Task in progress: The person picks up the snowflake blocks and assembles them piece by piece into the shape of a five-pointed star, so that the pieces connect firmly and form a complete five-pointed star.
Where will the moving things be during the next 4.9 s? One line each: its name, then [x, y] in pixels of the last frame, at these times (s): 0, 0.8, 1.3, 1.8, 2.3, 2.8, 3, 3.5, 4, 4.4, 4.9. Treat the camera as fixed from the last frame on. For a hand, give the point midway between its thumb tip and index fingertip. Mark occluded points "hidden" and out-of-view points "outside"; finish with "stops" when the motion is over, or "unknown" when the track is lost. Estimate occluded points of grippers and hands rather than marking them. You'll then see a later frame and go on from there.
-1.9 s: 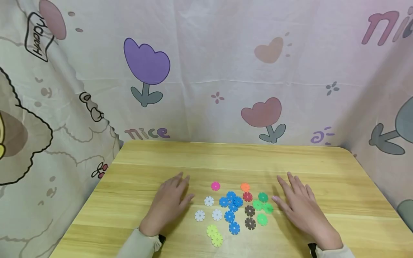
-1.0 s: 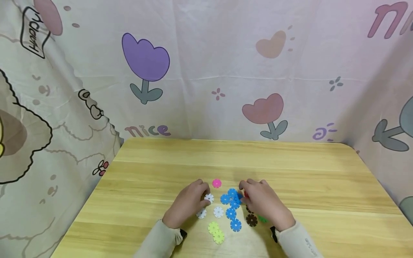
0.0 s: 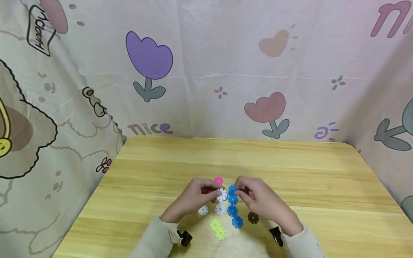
blue snowflake block: [233, 189] [231, 189] [229, 190] [227, 193] [228, 191] [228, 183] [226, 180] [221, 180] [225, 179] [226, 180] [227, 182]
blue snowflake block: [232, 211] [232, 211] [232, 211] [232, 211] [232, 211] [232, 211] [231, 209] [231, 210] [231, 191] stops
left hand: [219, 194] [220, 193] [221, 193] [221, 195] [221, 193] [218, 186] [217, 185] [216, 189] [218, 185] [217, 185] [219, 189]
right hand: [232, 196] [228, 194] [228, 190] [230, 193] [227, 191] [229, 202] [226, 212] [226, 215] [229, 200] [229, 191] [228, 195]

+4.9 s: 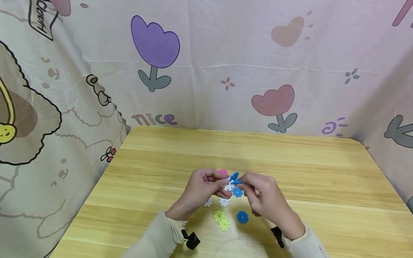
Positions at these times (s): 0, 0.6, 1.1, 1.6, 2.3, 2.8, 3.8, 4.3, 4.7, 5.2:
white snowflake block: [228, 185] [225, 186] [226, 189] [232, 175] [233, 149] stops
white snowflake block: [208, 202] [208, 202] [208, 202] [208, 202] [207, 201] [207, 204] [210, 198] [215, 191] [218, 185] [218, 184]
blue snowflake block: [234, 176] [233, 178] [233, 185] [238, 177] [237, 151] [236, 150] [232, 150] stops
blue snowflake block: [237, 183] [234, 185] [235, 188] [237, 182] hidden hidden [237, 151] stops
left hand: [225, 182] [224, 182] [225, 184] [221, 181] [205, 207] [204, 208] [208, 200] [213, 193] [216, 186] [215, 186]
right hand: [235, 189] [232, 193] [232, 188] [238, 181] [236, 156] [234, 153] [238, 166] [241, 192] [239, 216] [239, 219]

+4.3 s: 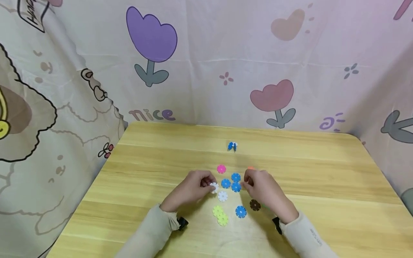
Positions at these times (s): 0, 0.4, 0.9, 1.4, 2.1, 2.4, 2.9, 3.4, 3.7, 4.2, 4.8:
white snowflake block: [214, 188] [217, 182] [217, 181] [218, 182] [226, 185] [227, 184] [228, 190] [229, 191] [229, 190] [222, 183] [223, 184]
blue snowflake block: [241, 211] [240, 211] [240, 210] [236, 205] [235, 183] [236, 183] [234, 187] [234, 187] [233, 187] [226, 178] [225, 176]
left hand: [211, 189] [214, 182] [214, 182] [215, 182] [223, 184] [224, 184] [225, 191] [226, 191] [226, 190] [217, 182] [217, 183]
right hand: [239, 187] [237, 212] [237, 214] [236, 208] [235, 189] [234, 189] [233, 191] [234, 190] [233, 191] [233, 199] [219, 222]

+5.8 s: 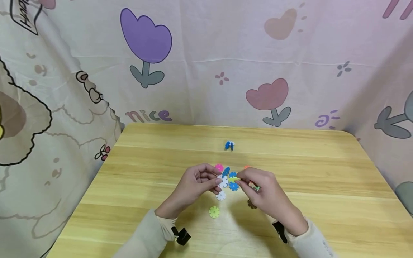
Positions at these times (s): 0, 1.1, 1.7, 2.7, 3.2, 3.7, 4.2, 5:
white snowflake block: [223, 181] [225, 184] [223, 183] [242, 153] [241, 143] stops
blue snowflake block: [226, 172] [229, 178] [230, 177] [247, 155] [244, 145] stops
yellow snowflake block: [234, 180] [233, 183] [232, 184] [245, 158] [241, 148] stops
left hand: [217, 180] [220, 182] [220, 181] [215, 188] [217, 198] stops
right hand: [233, 185] [233, 188] [232, 191] [248, 158] [245, 147] [243, 147] [246, 164] [249, 195]

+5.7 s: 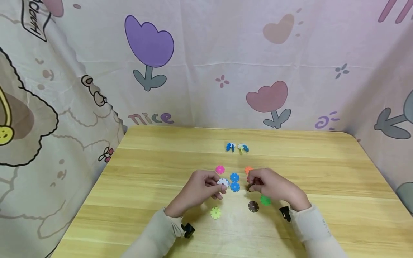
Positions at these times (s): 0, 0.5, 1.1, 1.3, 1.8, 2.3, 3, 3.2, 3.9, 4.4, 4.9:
white snowflake block: [223, 184] [229, 174] [227, 175] [228, 174] [230, 175] [230, 175] [231, 176] [232, 175] [229, 178] [228, 180] [223, 175]
brown snowflake block: [250, 186] [242, 168] [235, 171] [234, 170] [236, 170] [237, 171] [236, 171] [237, 171] [233, 172] [231, 172] [223, 168]
left hand: [222, 190] [227, 177] [226, 178] [227, 177] [228, 179] [228, 179] [229, 180] [229, 180] [233, 175] [230, 177] [224, 171]
right hand: [248, 191] [237, 168] [231, 173] [231, 172] [232, 173] [235, 171] [232, 172] [233, 172] [229, 175] [248, 175] [248, 183]

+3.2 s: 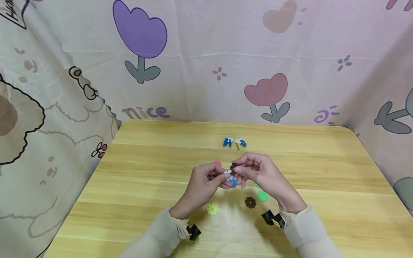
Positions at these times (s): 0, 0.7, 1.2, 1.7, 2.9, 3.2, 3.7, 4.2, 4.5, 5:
white snowflake block: [229, 173] [227, 176] [225, 179] [220, 174] [222, 174] [224, 176] [222, 172] [220, 169] [222, 171] [216, 167]
brown snowflake block: [234, 169] [230, 170] [228, 170] [220, 166] [222, 165] [223, 167] [226, 163] [226, 161] [227, 163] [223, 163]
red snowflake block: hidden hidden [249, 175] [248, 176] [233, 169] [233, 168] [232, 170] [231, 168] [232, 170] [223, 169]
left hand: [226, 178] [231, 174] [227, 174] [221, 169] [221, 170] [220, 175] [219, 168] [216, 168] [218, 170] [214, 166]
right hand: [230, 170] [226, 173] [246, 172] [245, 179] [229, 174] stops

